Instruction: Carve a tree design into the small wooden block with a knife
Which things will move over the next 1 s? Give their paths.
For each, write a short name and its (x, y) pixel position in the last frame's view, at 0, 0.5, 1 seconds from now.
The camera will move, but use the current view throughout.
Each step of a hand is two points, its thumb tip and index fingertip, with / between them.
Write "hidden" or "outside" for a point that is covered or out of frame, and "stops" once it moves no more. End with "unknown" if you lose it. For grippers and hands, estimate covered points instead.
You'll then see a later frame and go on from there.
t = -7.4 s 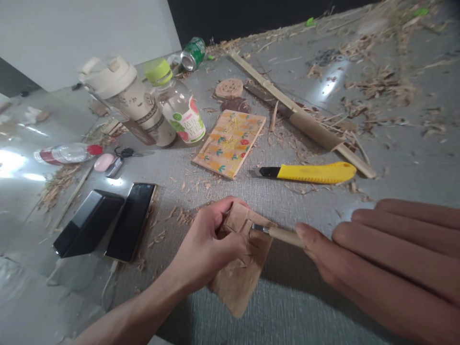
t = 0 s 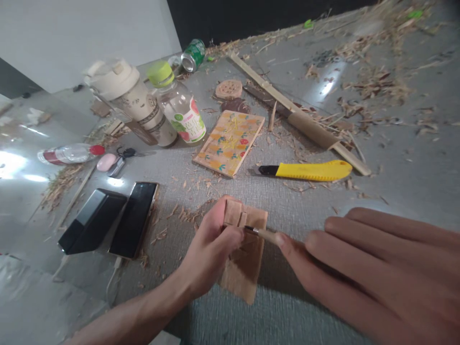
left hand: (239, 233)/(236, 230) (239, 230)/(238, 227) (243, 226)/(244, 217)
right hand: (315, 263)/(297, 264) (320, 261)/(295, 261) (362, 274)/(305, 259)

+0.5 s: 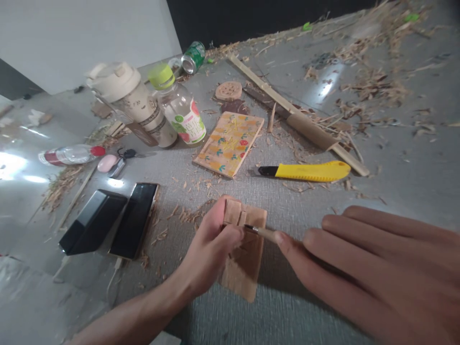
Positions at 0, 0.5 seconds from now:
left hand: (240, 231)/(238, 228) (243, 226)/(244, 218)
right hand: (319, 261)/(295, 261) (359, 273)/(304, 259)

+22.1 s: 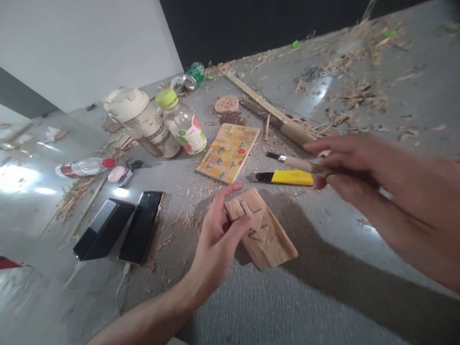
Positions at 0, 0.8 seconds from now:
small carved wooden block: (260, 228) (271, 210)
wooden-handled carving knife: (305, 166) (344, 161)
left hand: (251, 216)/(240, 191) (241, 226)/(238, 207)
right hand: (328, 175)/(311, 157) (300, 186)/(319, 192)

